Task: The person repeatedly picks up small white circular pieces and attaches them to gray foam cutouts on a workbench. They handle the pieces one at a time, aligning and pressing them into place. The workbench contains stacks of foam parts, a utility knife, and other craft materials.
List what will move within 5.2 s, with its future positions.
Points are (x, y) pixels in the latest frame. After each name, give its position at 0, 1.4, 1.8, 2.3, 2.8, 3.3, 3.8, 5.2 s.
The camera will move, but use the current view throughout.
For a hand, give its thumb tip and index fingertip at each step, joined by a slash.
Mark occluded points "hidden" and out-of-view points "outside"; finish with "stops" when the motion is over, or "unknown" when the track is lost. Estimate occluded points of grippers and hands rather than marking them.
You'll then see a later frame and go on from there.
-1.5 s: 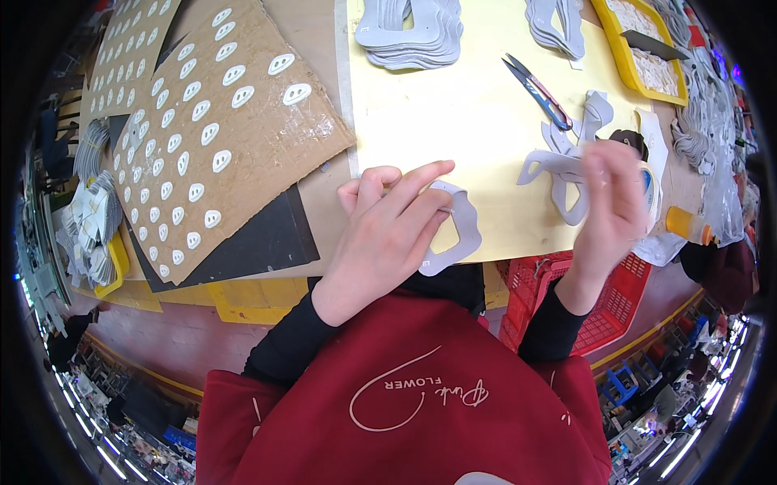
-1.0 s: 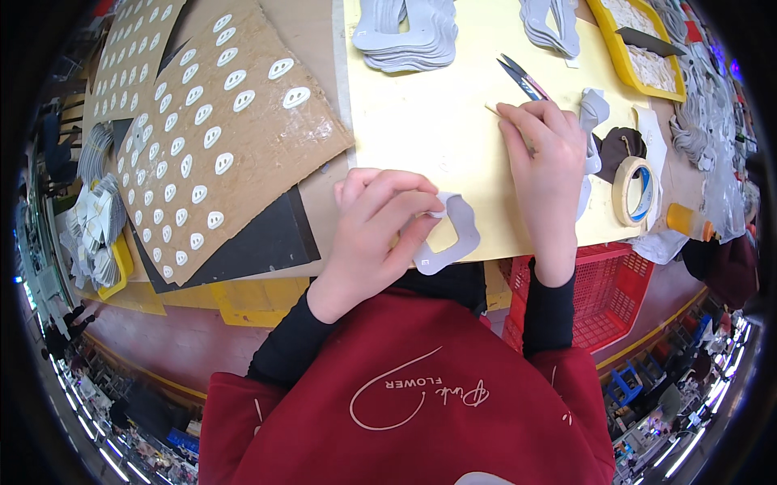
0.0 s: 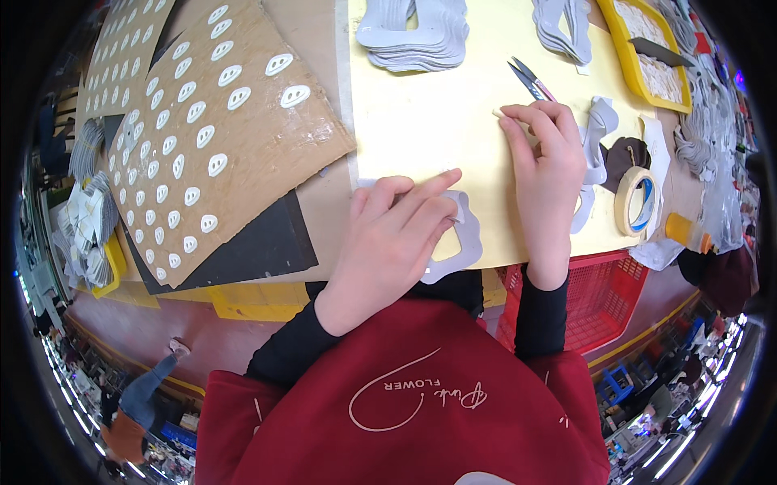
gray U-shaped foam cutout: (466, 238) (467, 237) (468, 238) (468, 238) (468, 237) (466, 242) (458, 226) (464, 220)
small cream stick: (500, 115) (451, 149) (451, 164) (454, 163) (484, 125) (497, 128) stops
left hand: (439, 223)/(446, 212) (432, 230)/(445, 206) (434, 227)/(444, 212) (436, 226)/(442, 214) (437, 225)/(445, 213) (433, 227)/(438, 216) (429, 179)/(428, 155) (425, 173)/(426, 160)
right hand: (506, 127)/(511, 116) (467, 152)/(469, 148) (471, 166)/(469, 155) (467, 164)/(466, 155) (490, 136)/(494, 127) (493, 189)/(503, 158) (457, 193)/(461, 182) (461, 188)/(462, 177)

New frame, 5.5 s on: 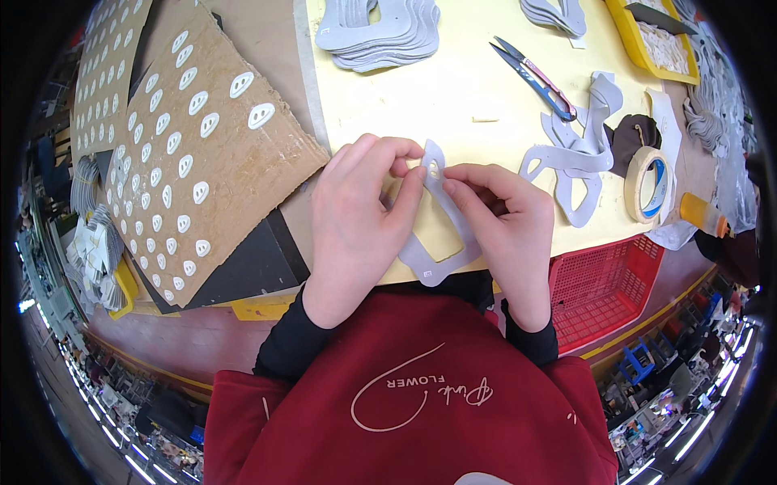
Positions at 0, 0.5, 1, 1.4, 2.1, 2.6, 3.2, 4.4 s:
left hand: (413, 172)/(411, 156) (413, 171)/(410, 159) (417, 173)/(406, 167) (415, 179)/(411, 125) (407, 186)/(416, 173) (407, 209)/(414, 200) (411, 178)/(407, 157) (419, 171)/(420, 142)
right hand: (451, 185)/(451, 174) (452, 187)/(449, 173) (451, 187)/(452, 171) (451, 189)/(449, 166) (444, 178)/(452, 156) (437, 173)/(449, 149) (443, 196)/(447, 172) (456, 186)/(459, 178)

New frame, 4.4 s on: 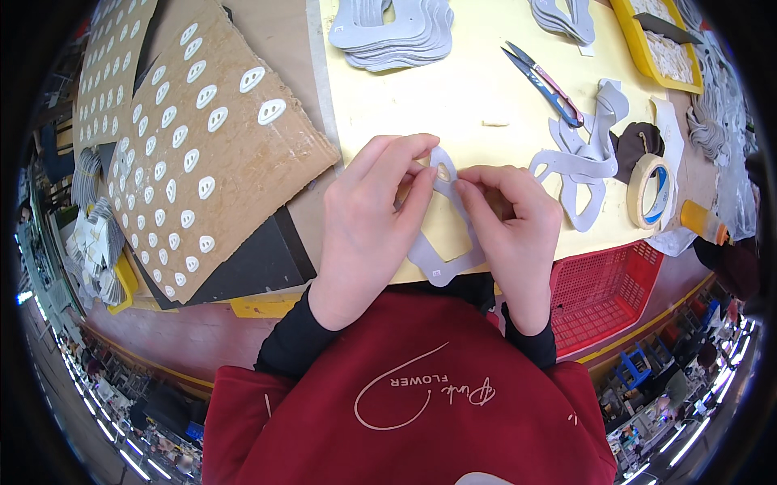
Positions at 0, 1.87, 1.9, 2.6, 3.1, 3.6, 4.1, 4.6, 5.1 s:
gray U-shaped foam cutout: (466, 223) (435, 263) (435, 263) (436, 259) (434, 258) stops
left hand: (427, 173)/(430, 143) (421, 184)/(427, 132) (421, 182)/(427, 130) (420, 178)/(429, 126) (418, 175)/(426, 123) (418, 164)/(426, 108) (419, 163)/(430, 104) (420, 153)/(431, 99) (420, 155)/(429, 103)
right hand: (463, 188)/(466, 181) (456, 188)/(464, 186) (455, 187)/(464, 184) (452, 181)/(461, 178) (444, 179)/(461, 176) (446, 178)/(460, 175) (443, 178)/(456, 177) (442, 177)/(456, 174) (445, 180)/(453, 166)

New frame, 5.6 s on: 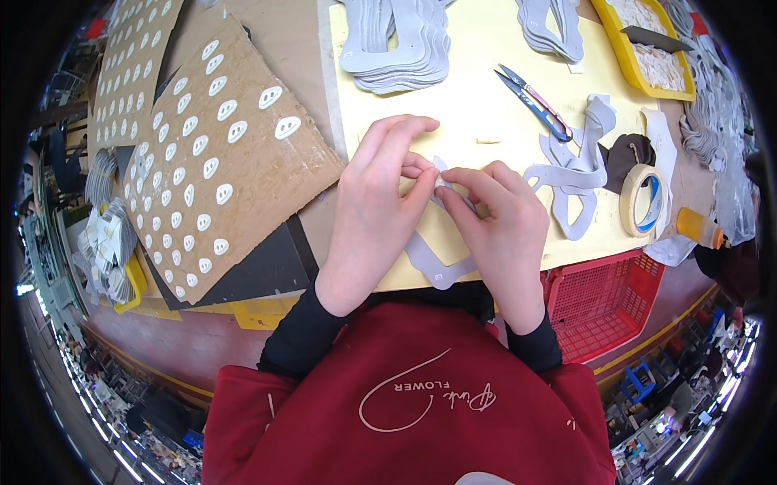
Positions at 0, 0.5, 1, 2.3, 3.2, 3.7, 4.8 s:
gray U-shaped foam cutout: (430, 263) (431, 262) (466, 227) (470, 230) (472, 230) (471, 254) (497, 258)
small white oval piece with two holes: (441, 182) (441, 182) (441, 182) (441, 182) (441, 182) (469, 225) (510, 246)
left hand: (424, 170)/(430, 128) (424, 184)/(429, 170) (425, 185)/(430, 174) (433, 187)/(435, 171) (428, 185)/(430, 158) (457, 219)/(461, 189) (492, 245)/(493, 234)
right hand: (444, 195)/(451, 181) (451, 190)/(460, 180) (454, 183)/(463, 183) (461, 181)/(468, 187) (458, 183)/(466, 186) (473, 220)/(468, 213) (506, 249)/(504, 243)

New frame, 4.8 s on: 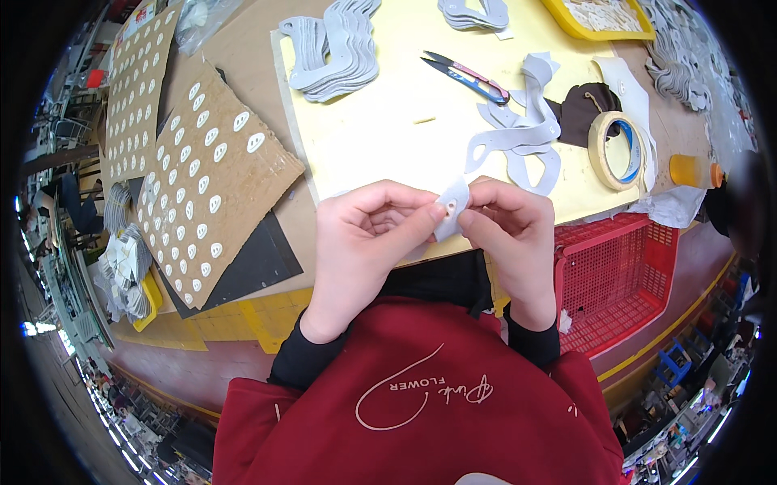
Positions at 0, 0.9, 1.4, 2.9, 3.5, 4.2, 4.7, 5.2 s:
gray U-shaped foam cutout: (447, 224) (453, 229) (458, 234) (433, 212) (436, 232) (438, 226) (450, 228) (439, 238)
small white oval piece with two holes: (450, 207) (457, 213) (461, 223) (438, 195) (439, 228) (444, 219) (453, 225) (441, 229)
left hand: (436, 211)/(438, 201) (443, 216)/(444, 207) (444, 227)/(447, 216) (423, 204)/(425, 182) (429, 231)/(432, 217) (429, 226)/(437, 205) (437, 233)/(448, 218) (423, 228)/(429, 221)
right hand: (456, 215)/(452, 209) (457, 220)/(461, 223) (459, 228)/(468, 233) (457, 204)/(444, 199) (455, 231)/(449, 232) (457, 224)/(445, 224) (455, 223)/(457, 230) (443, 226)/(457, 239)

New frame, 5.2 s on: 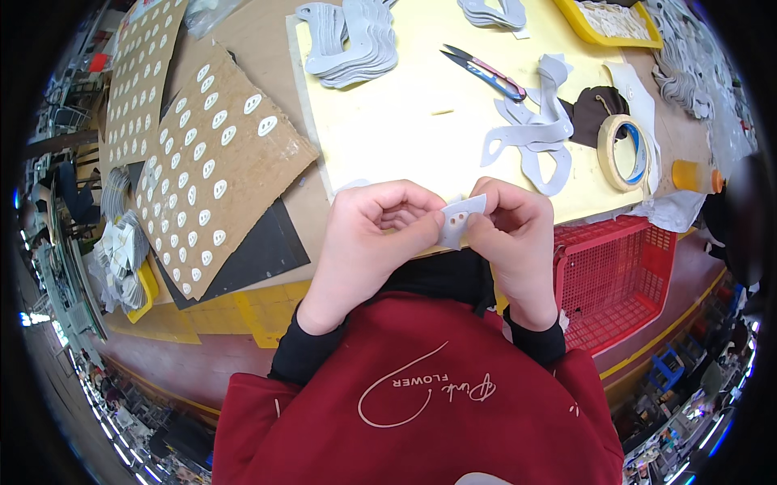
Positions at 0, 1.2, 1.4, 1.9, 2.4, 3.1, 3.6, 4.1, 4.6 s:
gray U-shaped foam cutout: (454, 229) (454, 242) (452, 244) (448, 245) (437, 227) (445, 216) (445, 221) (443, 238) (436, 240)
small white oval piece with two holes: (456, 221) (451, 233) (449, 236) (445, 235) (432, 218) (445, 212) (444, 221) (444, 233) (435, 236)
left hand: (438, 219)/(444, 212) (429, 237)/(445, 240) (431, 244)/(448, 244) (427, 246)/(440, 251) (420, 225)/(431, 235) (433, 231)/(448, 223) (438, 237)/(452, 235) (436, 221)/(444, 237) (429, 225)/(432, 246)
right hand: (459, 218)/(473, 231) (458, 235)/(470, 240) (457, 238)/(470, 242) (450, 240)/(466, 244) (445, 244)/(446, 235) (447, 235)/(450, 237) (451, 243)/(456, 245) (455, 247)/(453, 259) (442, 254)/(448, 262)

